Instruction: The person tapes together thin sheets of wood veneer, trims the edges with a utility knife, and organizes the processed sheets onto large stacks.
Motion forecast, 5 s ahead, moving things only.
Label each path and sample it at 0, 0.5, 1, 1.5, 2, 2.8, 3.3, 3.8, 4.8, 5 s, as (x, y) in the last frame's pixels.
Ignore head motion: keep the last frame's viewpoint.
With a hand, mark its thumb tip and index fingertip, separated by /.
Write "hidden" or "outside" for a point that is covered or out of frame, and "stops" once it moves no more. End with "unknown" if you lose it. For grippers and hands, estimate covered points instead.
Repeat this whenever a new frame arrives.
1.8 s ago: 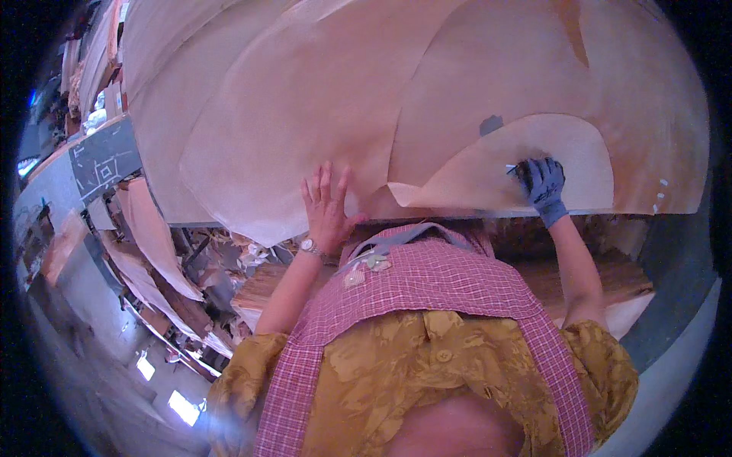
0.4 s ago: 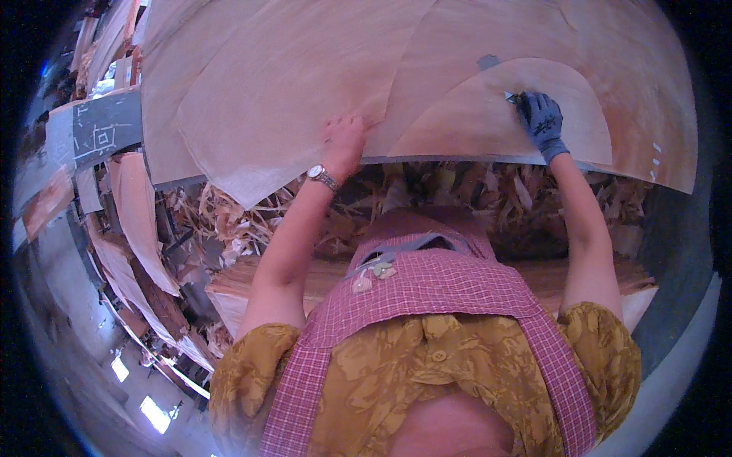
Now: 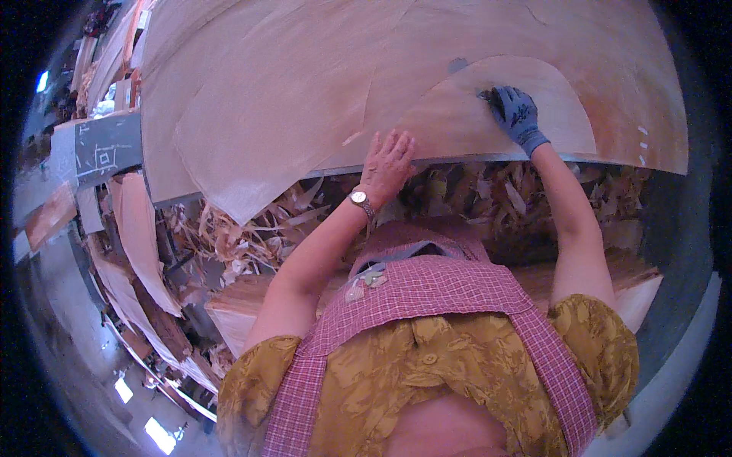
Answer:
utility knife: (488, 96) (483, 227) (506, 234) (514, 191) (553, 223) (643, 323) (629, 339) (665, 290) hidden outside
half-round veneer patch: (492, 114) (507, 115) stops
long veneer strip: hidden (560, 174) (560, 174) (560, 174) (563, 171) (642, 263) (653, 286) (676, 231) outside outside
left hand: (410, 163)/(414, 144) (340, 239)/(331, 238) (634, 128)/(641, 110) (623, 142)/(634, 135) (625, 141)/(634, 128) (657, 208)/(643, 233) (701, 251)/(692, 256) unknown
right hand: (492, 103)/(497, 89) (483, 229)/(491, 224) (503, 231)/(506, 232) (512, 192)/(510, 192) (533, 185)/(529, 184) (641, 311)/(640, 303) (622, 336)/(625, 327) (663, 289)/(674, 279) unknown

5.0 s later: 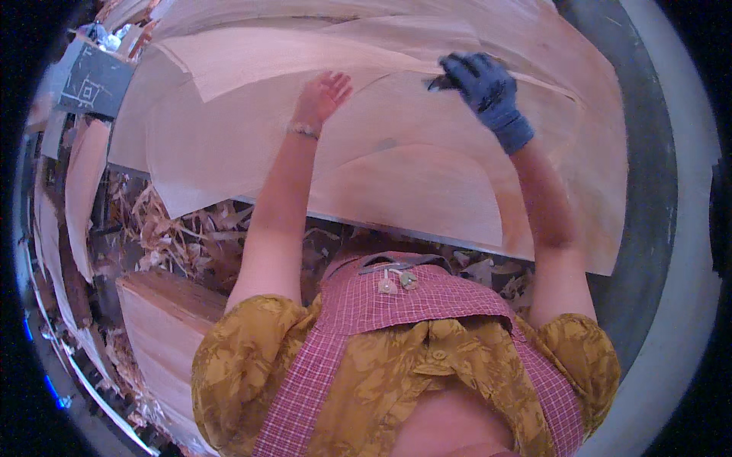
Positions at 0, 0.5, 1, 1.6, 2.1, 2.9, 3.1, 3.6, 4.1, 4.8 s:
utility knife: (441, 82) (428, 140) (456, 163) (429, 143) (359, 146) (399, 123) (358, 134) (465, 158) (482, 114) (415, 171)
long veneer strip: (343, 55) (356, 103) (346, 122) (336, 132) (330, 131) (326, 129) (324, 129) (334, 129) stops
small leaf-shaped veneer piece: hidden hidden hidden hidden hidden hidden hidden (409, 151) (427, 129) (389, 149)
left hand: (321, 70)/(331, 66) (331, 116)/(334, 121) (308, 142)/(309, 152) (337, 162)/(324, 159) (350, 149)/(340, 139) (372, 147)/(333, 133) (373, 147)/(334, 131) (370, 149)/(340, 130) (375, 147)/(365, 121) (351, 108)/(345, 82)
right hand: (456, 77)/(445, 60) (439, 136)/(430, 118) (468, 157)/(461, 147) (433, 150)/(428, 143) (369, 154)/(368, 143) (409, 125)/(403, 122) (372, 129)/(364, 126) (472, 164)/(473, 158) (481, 115)/(480, 109) (426, 171)/(415, 155)

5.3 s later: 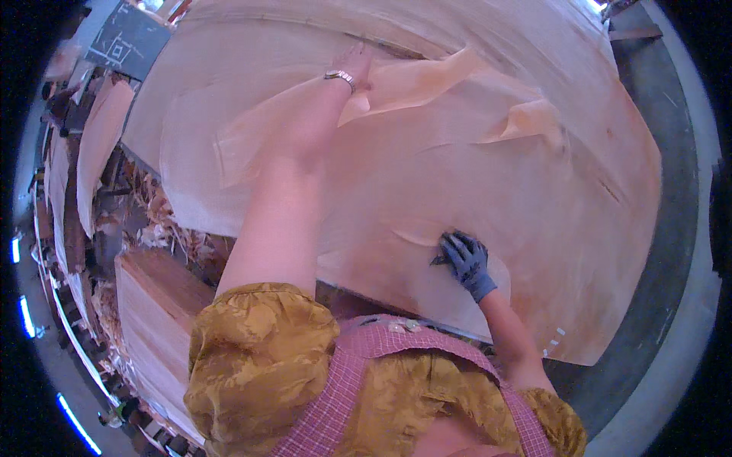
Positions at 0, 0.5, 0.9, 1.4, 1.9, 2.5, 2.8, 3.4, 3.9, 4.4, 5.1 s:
utility knife: (439, 259) (438, 263) (440, 259) (424, 231) (234, 198) (127, 102) (93, 58) hidden hidden (72, 54) (86, 144)
long veneer strip: (349, 101) (359, 84) (328, 41) (299, 48) stops
wide veneer offcut sheet: (274, 97) (285, 96) (231, 89) (236, 122) stops
white tape strip: hidden hidden hidden hidden hidden hidden hidden hidden (100, 32) (97, 83) (71, 94)
left hand: (367, 83)/(369, 53) (370, 68)/(368, 63) (331, 50)/(321, 20) (207, 273)/(203, 268) (137, 203)/(138, 206) unknown
right hand: (449, 257)/(443, 243) (447, 261)/(442, 246) (446, 258)/(445, 242) (437, 238)/(433, 230) (228, 203)/(231, 202) (123, 108)/(124, 109) (91, 66)/(94, 60) unknown

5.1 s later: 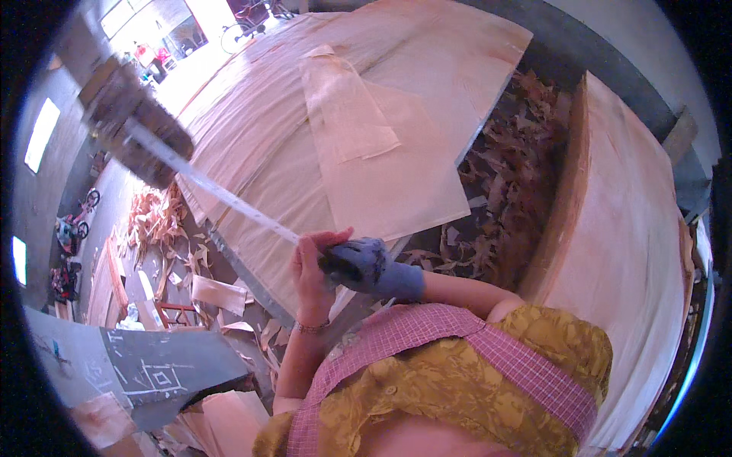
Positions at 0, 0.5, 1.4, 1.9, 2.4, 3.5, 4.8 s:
utility knife: (339, 265) (506, 145) (492, 115) (491, 123) (462, 83) (505, 89) (533, 101)
half-round veneer patch: (480, 69) (480, 69) (480, 69) (480, 69) (480, 69) (502, 65) (491, 69)
white tape strip: (246, 209) (515, 192) (505, 127) (483, 113) (479, 90) (497, 84) (523, 95)
left hand: (305, 242)/(321, 222) (460, 155)/(461, 163) (470, 118)/(466, 120) (491, 131)/(478, 119) (468, 103)/(459, 95) (477, 94)/(470, 85) (463, 93)/(458, 99)
right hand: (332, 269)/(327, 257) (502, 162)/(497, 147) (493, 120)/(489, 121) (492, 122)/(488, 121) (465, 89)/(464, 93) (501, 93)/(500, 98) (528, 105)/(526, 106)

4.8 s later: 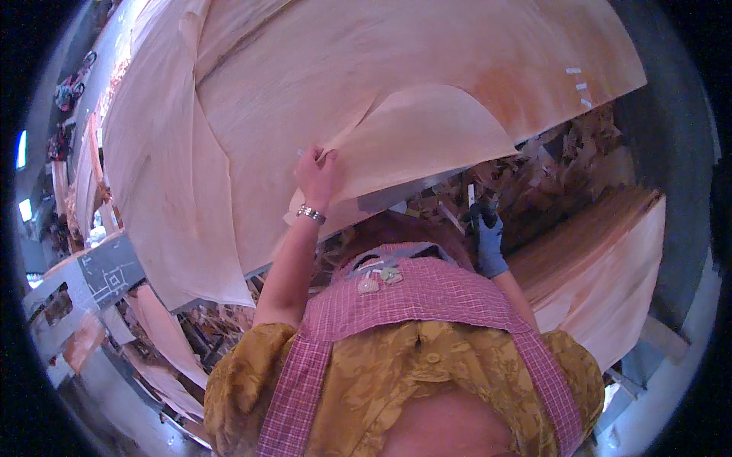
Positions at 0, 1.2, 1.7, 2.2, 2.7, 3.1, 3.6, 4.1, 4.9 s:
utility knife: (492, 208) (529, 189) (523, 184) (529, 174) (499, 166) (488, 166) (432, 135) (362, 121) (402, 78)
half-round veneer patch: (417, 137) (427, 152) (425, 137) (410, 139) stops
white tape strip: (469, 200) (516, 189) (515, 185) (508, 174) (478, 177) (467, 179) (405, 159) (397, 171) (430, 131)
left hand: (334, 152)/(324, 155) (447, 96)/(447, 95) (433, 77)/(431, 76) (441, 114)/(434, 92) (374, 194)/(335, 194) (372, 193)/(333, 192) (381, 175)/(345, 162) (355, 167)/(341, 147) (375, 120)/(367, 98)
right hand: (475, 210)/(474, 206) (529, 198)/(526, 195) (528, 190)/(527, 184) (523, 183)/(520, 180) (495, 180)/(491, 176) (484, 180)/(482, 177) (420, 159)/(416, 160) (358, 138)/(358, 143) (393, 93)/(394, 98)

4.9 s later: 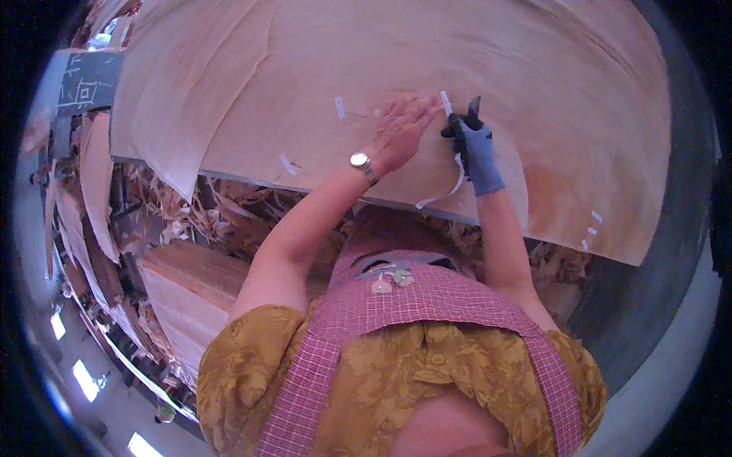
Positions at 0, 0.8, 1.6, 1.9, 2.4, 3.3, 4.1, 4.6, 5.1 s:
utility knife: (474, 112) (524, 148) (534, 209) (531, 218) (561, 214) (537, 204) (458, 86) (430, 110) (430, 26)
white tape strip: (457, 171) (470, 175) (515, 223) (511, 226) (544, 260) (524, 206) (524, 206) (524, 206) hidden
left hand: (424, 126)/(434, 103) (484, 148)/(506, 132) (511, 225)/(531, 207) (505, 228)/(529, 210) (508, 236)/(533, 215) (510, 202)/(528, 181) (417, 132)/(410, 95) (412, 128)/(423, 109) outside
right hand: (456, 117)/(452, 121) (507, 147)/(501, 151) (524, 212)/(533, 210) (521, 228)/(524, 228) (554, 218)/(554, 208) (534, 210)/(539, 205) (440, 100)/(438, 99) (434, 118)/(445, 107) (417, 33)/(419, 39)

